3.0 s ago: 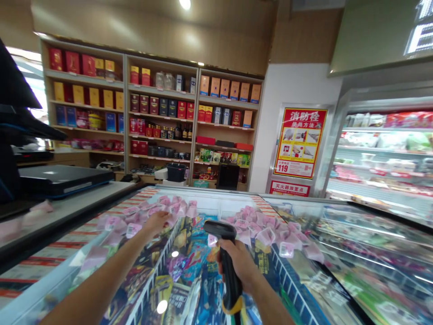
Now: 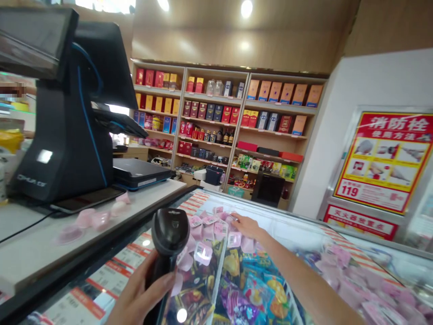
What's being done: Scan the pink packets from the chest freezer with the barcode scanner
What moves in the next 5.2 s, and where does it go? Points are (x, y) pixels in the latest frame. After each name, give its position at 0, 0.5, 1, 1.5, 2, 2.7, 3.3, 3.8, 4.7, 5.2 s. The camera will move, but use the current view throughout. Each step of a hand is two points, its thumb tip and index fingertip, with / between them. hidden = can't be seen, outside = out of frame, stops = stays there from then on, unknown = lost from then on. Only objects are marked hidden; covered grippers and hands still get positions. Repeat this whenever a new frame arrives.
black and yellow barcode scanner: (164, 262) (168, 265) (172, 268) (183, 301) outside outside outside outside outside outside
small pink packet: hidden hidden hidden hidden (293, 269) (333, 282) (336, 277) (341, 279) hidden hidden
right hand: (233, 221)/(231, 215) (220, 204)/(221, 205) (221, 225)/(217, 226) (257, 249)/(256, 254) (299, 266)/(295, 268) (340, 266)/(331, 263) (346, 266)/(341, 260) (351, 267)/(338, 257) (290, 289)/(284, 265) (306, 268)/(299, 272)

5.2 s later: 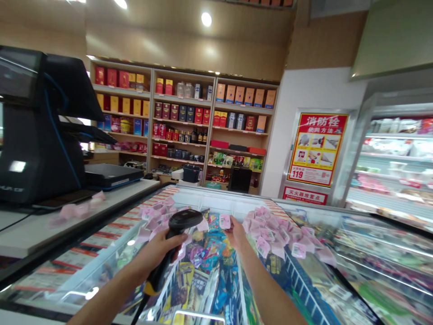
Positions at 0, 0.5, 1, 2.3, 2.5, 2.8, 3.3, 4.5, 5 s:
black and yellow barcode scanner: (173, 243) (187, 243) (183, 241) (162, 241) (155, 242) (152, 242) (169, 247) (170, 235) (143, 240)
small pink packet: (225, 221) (234, 217) (235, 218) hidden hidden hidden hidden hidden hidden
small pink packet: hidden hidden hidden (197, 221) (197, 221) (197, 221) (222, 220) hidden hidden
left hand: (189, 235)/(181, 246) (206, 237)/(194, 250) (199, 235)/(189, 249) (182, 235)/(173, 244) (174, 236)/(165, 246) (172, 237)/(163, 247) (186, 244)/(180, 250) (189, 233)/(181, 239) (165, 234)/(150, 247)
right hand: (229, 217)/(225, 220) (239, 211)/(239, 215) (239, 210)/(239, 215) (236, 226)/(235, 223) (233, 221)/(233, 217) (202, 230)/(197, 223) (227, 214)/(224, 218) unknown

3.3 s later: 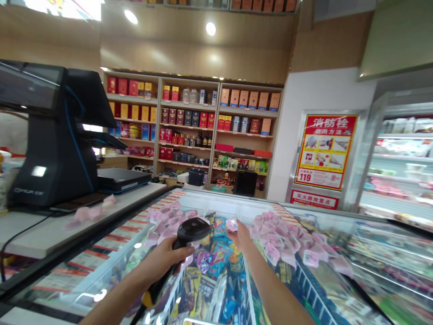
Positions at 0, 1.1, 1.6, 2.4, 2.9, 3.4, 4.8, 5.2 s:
black and yellow barcode scanner: (178, 251) (179, 239) (152, 244) (153, 247) (174, 252) (162, 248) (171, 251) (181, 251)
small pink packet: hidden hidden hidden (216, 220) (228, 220) (243, 219) hidden hidden
small pink packet: hidden hidden hidden hidden hidden hidden (230, 223) (238, 219)
left hand: (195, 248)/(188, 254) (198, 238)/(189, 244) (174, 238)/(159, 251) (172, 242)/(164, 252) (195, 247)/(183, 258) (182, 242)/(171, 254) (191, 249)/(179, 258) (199, 253)/(190, 257)

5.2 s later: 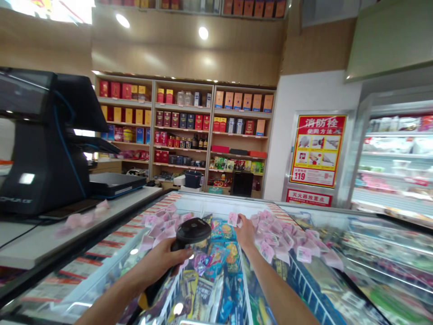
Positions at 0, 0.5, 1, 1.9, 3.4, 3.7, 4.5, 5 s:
black and yellow barcode scanner: (176, 253) (172, 249) (149, 253) (161, 261) (146, 252) (137, 254) (158, 257) (176, 252)
small pink packet: (233, 219) (244, 217) hidden hidden hidden hidden hidden hidden
small pink packet: hidden hidden hidden (223, 225) (245, 219) hidden hidden hidden
small pink packet: hidden hidden hidden hidden (182, 239) (182, 239) (209, 225) (222, 222)
left hand: (193, 254)/(185, 259) (191, 244)/(180, 253) (170, 246)/(160, 256) (182, 256)/(171, 267) (167, 246)/(156, 256) (160, 247)/(148, 258) (179, 253)/(167, 265) (197, 246)/(184, 258)
right hand: (236, 225)/(237, 216) (246, 223)/(248, 215) (215, 235)/(214, 223) (229, 224)/(226, 221) (248, 222)/(244, 216) (191, 239)/(198, 230) (213, 232)/(213, 227) (225, 228)/(226, 223)

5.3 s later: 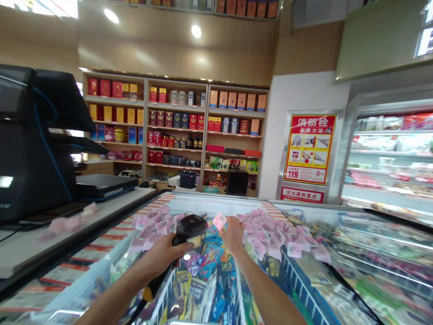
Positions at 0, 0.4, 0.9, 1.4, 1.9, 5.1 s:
black and yellow barcode scanner: (176, 247) (180, 245) (183, 236) (227, 227) (250, 236) (254, 249)
small pink packet: (220, 221) (220, 221) (247, 218) hidden hidden hidden
left hand: (195, 242)/(183, 254) (199, 242)/(187, 254) (202, 234)/(192, 241) (226, 215)/(232, 221) (182, 232)/(184, 224) unknown
right hand: (223, 226)/(224, 221) (224, 226)/(225, 219) (248, 220)/(250, 216) (230, 225)/(224, 221) (248, 226)/(245, 236) (248, 234)/(247, 247)

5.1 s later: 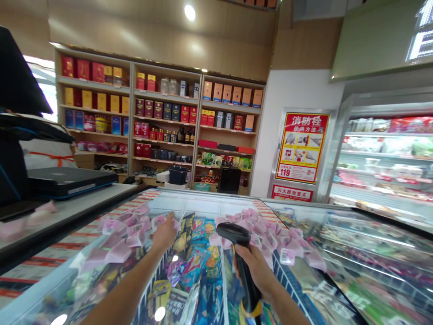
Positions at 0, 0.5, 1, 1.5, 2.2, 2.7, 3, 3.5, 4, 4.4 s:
black and yellow barcode scanner: (242, 262) (241, 267) (248, 258) (247, 257) (238, 265) (233, 254) (238, 252) (233, 253) (224, 262) (220, 268)
small pink packet: hidden (189, 227) (207, 229) hidden hidden hidden hidden hidden hidden hidden
small pink packet: (159, 221) (159, 221) (159, 221) (161, 219) (192, 221) (199, 226) (202, 229) (200, 235) (200, 235) hidden
small pink packet: hidden hidden hidden hidden hidden hidden hidden hidden (167, 242) (186, 221)
right hand: (236, 244)/(235, 258) (234, 249)/(233, 263) (243, 237)/(240, 249) (242, 239)/(240, 255) (233, 245)/(231, 255) (228, 237)/(227, 252) (233, 234)/(233, 250) (227, 234)/(227, 251) (220, 241)/(219, 259) (216, 245)/(212, 263)

